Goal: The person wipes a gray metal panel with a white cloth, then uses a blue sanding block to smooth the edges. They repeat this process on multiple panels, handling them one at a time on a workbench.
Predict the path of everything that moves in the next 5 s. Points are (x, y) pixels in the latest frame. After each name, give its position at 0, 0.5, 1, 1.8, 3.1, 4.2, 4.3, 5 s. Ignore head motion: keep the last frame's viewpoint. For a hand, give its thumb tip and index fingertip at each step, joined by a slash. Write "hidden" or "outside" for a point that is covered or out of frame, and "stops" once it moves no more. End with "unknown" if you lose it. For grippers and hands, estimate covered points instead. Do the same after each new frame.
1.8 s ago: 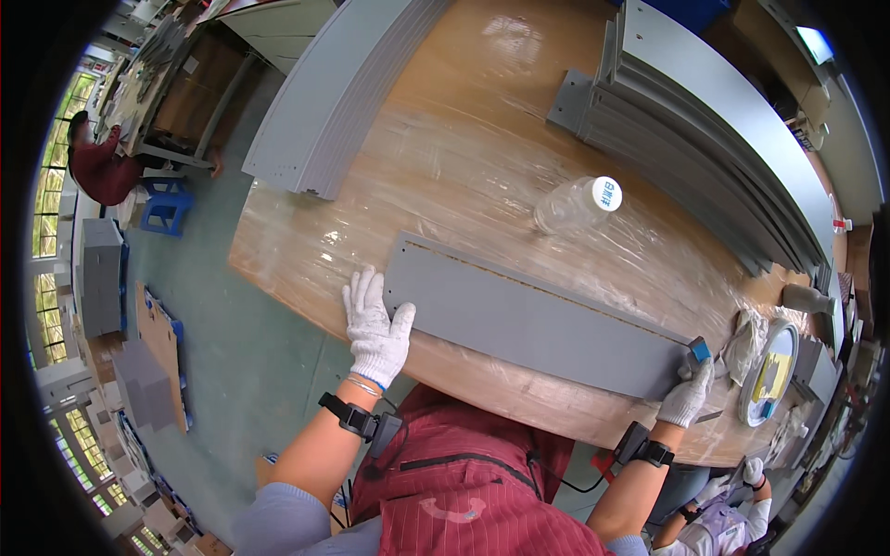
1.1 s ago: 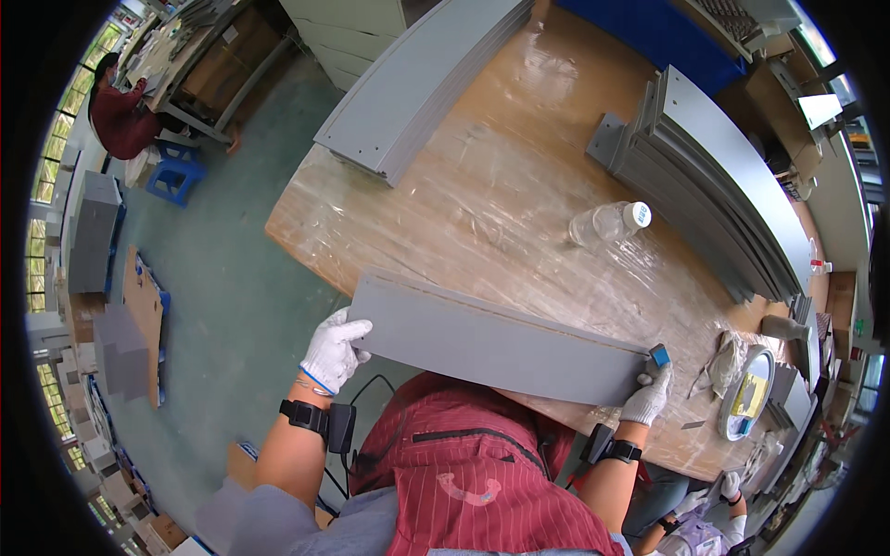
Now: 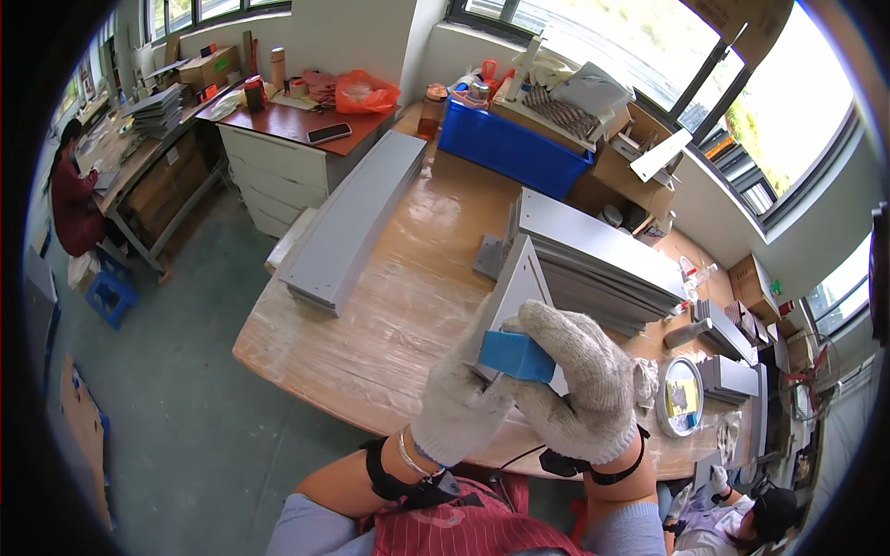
gray grooved panel: (520, 299) (511, 286) (535, 361) (574, 360) (515, 358) (557, 412) (559, 412) (473, 409)
blue sanding block: (517, 356) (476, 352) (596, 236) (625, 275) (569, 295) (485, 354) (484, 354) (562, 380)
left hand: (525, 368)/(501, 303) (505, 372)/(486, 322) (493, 394)/(490, 368) (557, 373)/(556, 321) (453, 357)/(448, 308) (438, 404)/(438, 360) (436, 402)/(434, 360) (398, 385)/(393, 334)
right hand: (515, 382)/(519, 314) (485, 375)/(477, 307) (597, 260)/(588, 181) (630, 306)/(606, 218) (565, 306)/(583, 271) (489, 371)/(521, 336) (483, 371)/(513, 336) (555, 386)/(577, 367)

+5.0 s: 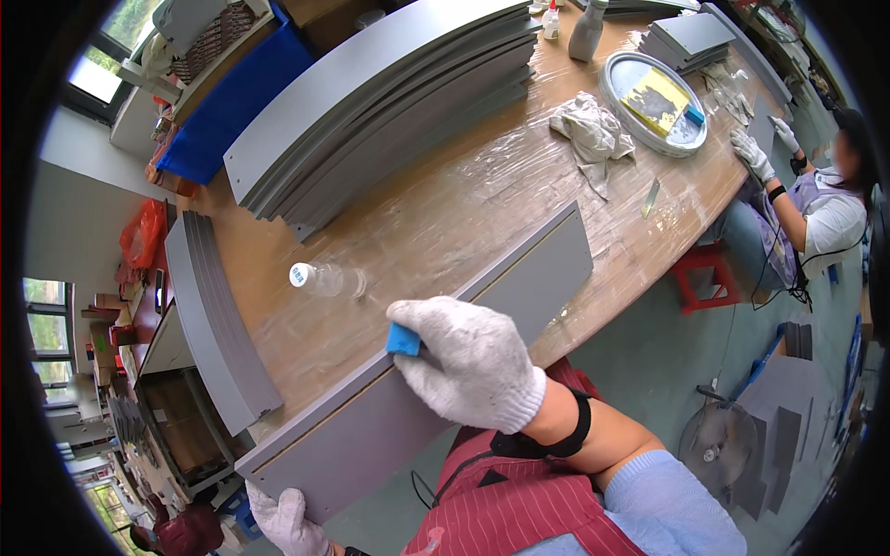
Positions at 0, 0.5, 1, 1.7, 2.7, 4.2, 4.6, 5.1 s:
gray grooved panel: (396, 406) (471, 340) (425, 377) (419, 377) (447, 367) (505, 368) (494, 366) (495, 348)
blue sanding block: (403, 339) (325, 400) (489, 268) (503, 261) (605, 194) (682, 301) (676, 300) (674, 358)
left hand: (292, 496)/(259, 454) (285, 486)/(259, 447) (283, 479)/(258, 448) (265, 481)/(253, 464) (264, 468)/(244, 448) (356, 324)/(352, 318) (346, 319)/(339, 313) (348, 308)/(353, 305)
right hand: (411, 346)/(402, 306) (357, 399)/(334, 363) (489, 278)/(491, 244) (506, 265)/(509, 229) (605, 199)/(604, 180) (684, 302)/(684, 292) (678, 301)/(678, 293) (670, 360)/(678, 352)

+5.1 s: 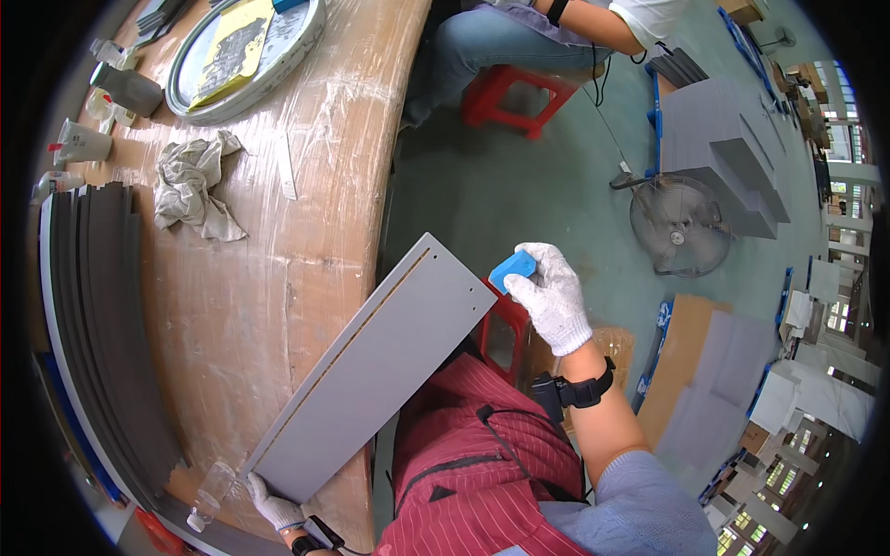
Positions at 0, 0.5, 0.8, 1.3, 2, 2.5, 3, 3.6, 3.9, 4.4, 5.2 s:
gray grooved panel: (369, 373) (353, 365) (350, 363) (343, 333) (320, 308) (318, 308) (321, 310) (331, 313) (333, 313) (316, 333) (259, 465)
blue sanding block: (512, 271) (510, 297) (504, 294) (512, 248) (483, 189) (477, 197) (479, 199) (427, 267) (358, 389) (333, 430) outside
left hand: (247, 475)/(252, 460) (244, 471)/(251, 457) (244, 470)/(252, 457) (243, 460)/(253, 445) (241, 458)/(253, 443) (241, 459)/(253, 445) (241, 459)/(253, 445) (245, 459)/(253, 444) (249, 458)/(261, 444) (270, 469)/(280, 455) (255, 511)/(247, 485)
right hand: (507, 282)/(515, 256) (509, 297)/(518, 280) (505, 294)/(505, 281) (501, 252)/(523, 235) (489, 194)/(495, 179) (460, 208)/(484, 183) (467, 205)/(490, 184) (417, 277)/(433, 258) (364, 384)/(362, 375) (342, 425)/(327, 420) outside

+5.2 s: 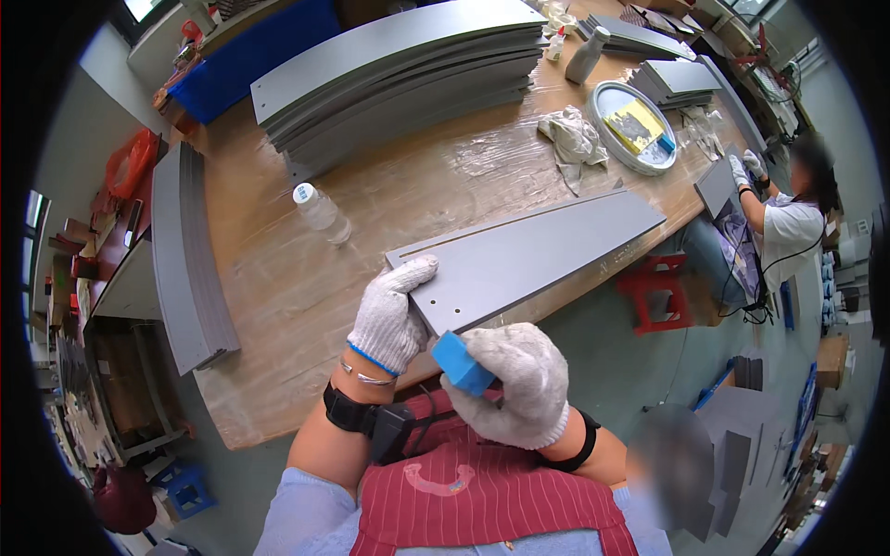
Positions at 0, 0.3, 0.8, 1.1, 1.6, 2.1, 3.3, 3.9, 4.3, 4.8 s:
gray grooved panel: (535, 257) (556, 238) (538, 250) (516, 254) (673, 181) (565, 217) (483, 293) (470, 255) (479, 257) (494, 251)
blue sanding block: (463, 363) (555, 288) (586, 165) (553, 214) (578, 235) (544, 214) (337, 206) (474, 349) (436, 359) (486, 306)
left hand: (428, 266)/(437, 252) (460, 248)/(457, 215) (542, 287)/(556, 227) (535, 277)/(533, 229) (528, 261)/(525, 221) (340, 233)/(351, 204) (305, 277)/(390, 235) (362, 263)/(404, 233) (402, 286)/(410, 245) (375, 284)/(390, 265)
right hand: (461, 372)/(478, 339) (526, 311)/(585, 265) (579, 185)/(627, 137) (550, 245)/(556, 165) (568, 266)/(584, 183) (542, 231)/(566, 194) (346, 228)/(327, 174) (475, 368)/(466, 325) (439, 370)/(435, 341) (482, 316)/(499, 284)

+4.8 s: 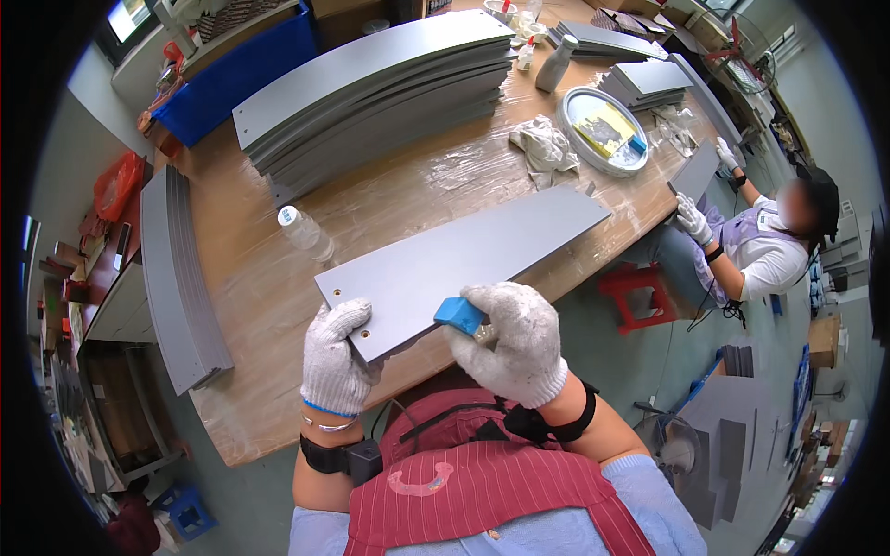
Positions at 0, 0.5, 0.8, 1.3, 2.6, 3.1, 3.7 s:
gray grooved panel: (466, 264) (471, 253) (466, 256) (461, 271) (465, 328) (454, 332) (500, 317)
blue sanding block: (459, 316) (495, 269) (578, 218) (618, 205) (611, 273) (576, 257) (461, 256)
left hand: (357, 301)/(371, 282) (326, 306)/(339, 301) (306, 312)/(318, 316) (310, 331)/(315, 315) (334, 306)/(320, 288) (335, 309)/(316, 293) (349, 316)/(329, 301)
right hand: (456, 325)/(469, 295) (477, 291)/(492, 259) (567, 227)/(585, 211) (623, 204)/(621, 201) (607, 276)/(617, 270) (573, 267)/(575, 251) (456, 272)/(454, 254)

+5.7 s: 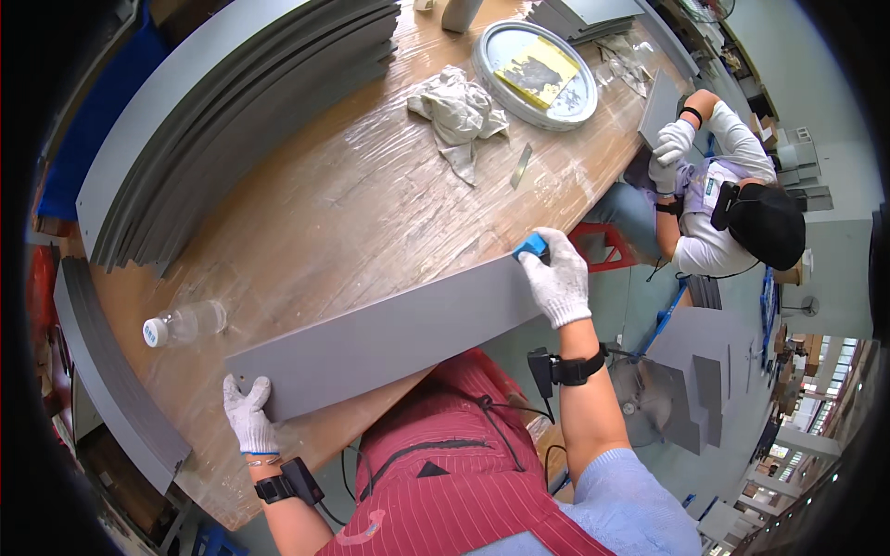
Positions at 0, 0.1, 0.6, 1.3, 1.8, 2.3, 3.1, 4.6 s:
gray grooved panel: (394, 334) (396, 331) (369, 329) (350, 338) (317, 354) (355, 313) (369, 322) (110, 453)
blue sanding block: (530, 247) (566, 222) (539, 96) stops
white cloth: (456, 113) (456, 113) (456, 113) (454, 208) (231, 412) (272, 371) (547, 196) (139, 455)
left hand: (259, 381)/(234, 369) (250, 392)/(228, 380) (229, 428)/(229, 423) (225, 440)/(253, 416) (223, 428)/(242, 393) (251, 411)/(251, 395) (240, 423)/(239, 411) (226, 553)/(205, 515)
right hand: (524, 250)/(535, 233) (557, 226)/(572, 209) (535, 106)/(549, 89) (470, 177)/(456, 149) (265, 433)/(233, 402) (301, 415)/(276, 387) (570, 154)/(564, 147) unknown

